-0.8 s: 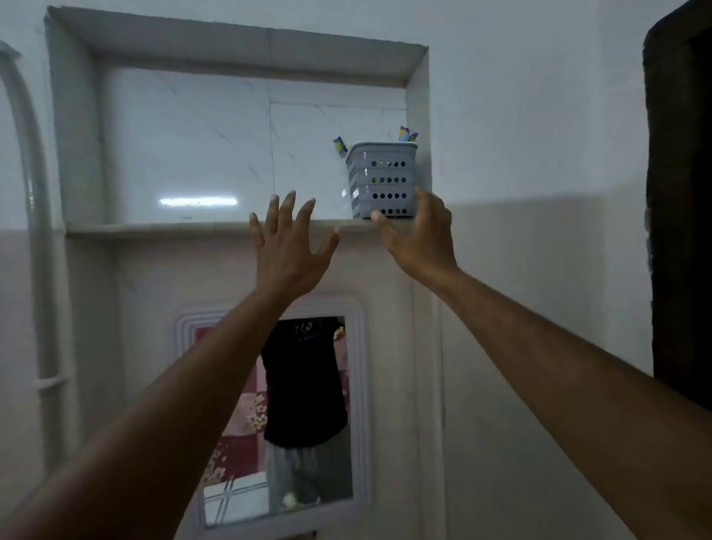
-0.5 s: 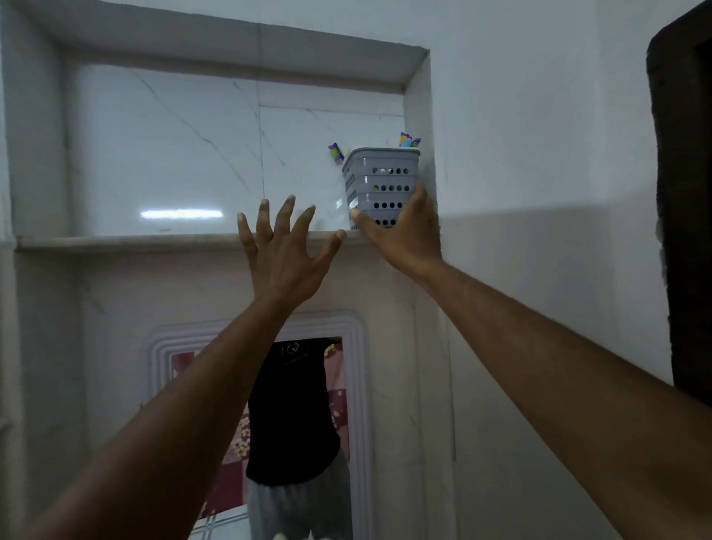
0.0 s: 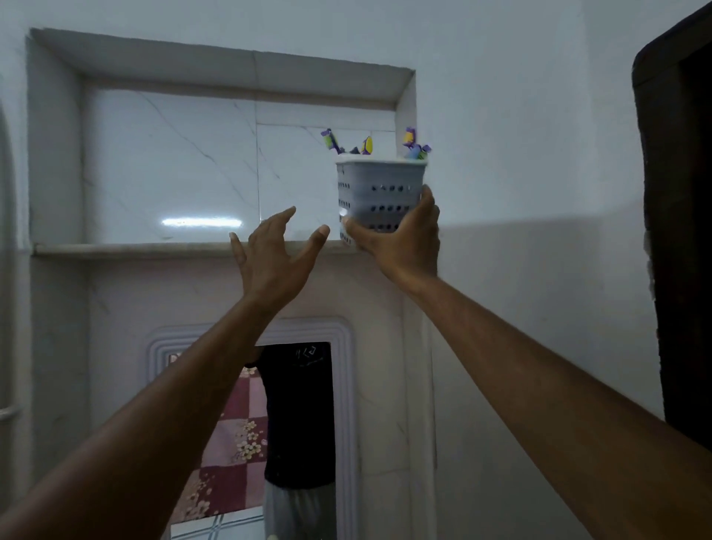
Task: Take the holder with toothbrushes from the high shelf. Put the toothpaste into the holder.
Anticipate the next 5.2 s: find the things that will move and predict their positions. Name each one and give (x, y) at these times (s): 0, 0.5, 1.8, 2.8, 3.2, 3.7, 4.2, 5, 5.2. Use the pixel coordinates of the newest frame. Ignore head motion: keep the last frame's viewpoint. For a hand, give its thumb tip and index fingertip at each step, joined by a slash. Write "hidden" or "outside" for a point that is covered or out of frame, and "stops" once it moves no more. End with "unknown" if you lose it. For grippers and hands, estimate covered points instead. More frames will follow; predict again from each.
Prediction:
grey perforated toothbrush holder: (380, 198) (402, 343) outside outside outside outside outside outside outside
left hand: (322, 226)/(292, 208) (326, 361)/(303, 332) outside outside outside outside outside outside outside
right hand: (341, 220)/(417, 186) (361, 346)/(430, 305) outside outside outside outside outside outside outside

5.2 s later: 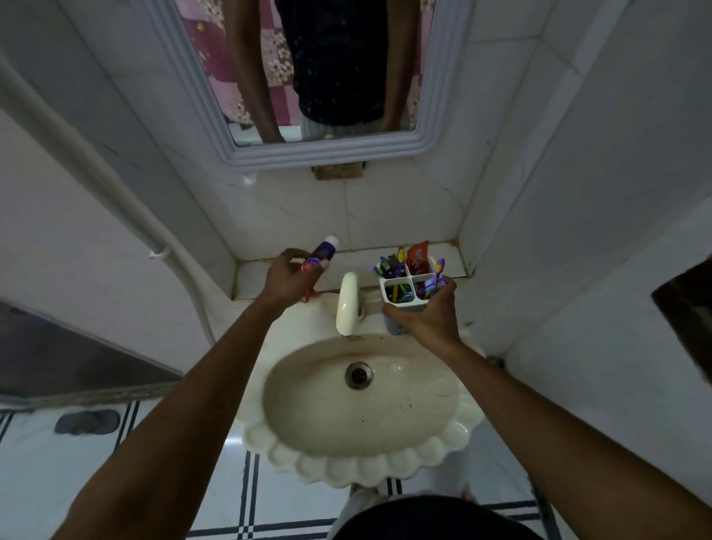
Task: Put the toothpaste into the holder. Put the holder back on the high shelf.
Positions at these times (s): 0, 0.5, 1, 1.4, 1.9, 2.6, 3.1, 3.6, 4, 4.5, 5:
grey perforated toothbrush holder: (411, 295) (418, 301) (417, 304) (419, 304) (419, 307) (415, 305) (432, 292) (585, 58) hidden hidden hidden
orange-red toothpaste tube: (417, 257) (426, 266) (424, 271) (423, 271) (424, 271) (423, 272) (435, 244) outside hidden hidden hidden
red and purple Colgate toothpaste tube: (316, 261) (376, 261) (408, 292) (407, 311) (410, 311) (403, 309) (419, 273) outside hidden hidden hidden
left hand: (325, 264)/(310, 258) (378, 256)/(367, 248) (406, 278)/(399, 283) (399, 290)/(394, 293) (403, 305)/(401, 301) (383, 280)/(385, 281) (378, 274)/(364, 256) (438, 65)/(405, 24) unknown
right hand: (382, 309)/(427, 279) (387, 314)/(434, 285) (383, 330)/(437, 287) (392, 330)/(439, 294) (389, 328)/(437, 300) (381, 324)/(443, 295) (403, 299)/(458, 264) (563, 9)/outside unknown

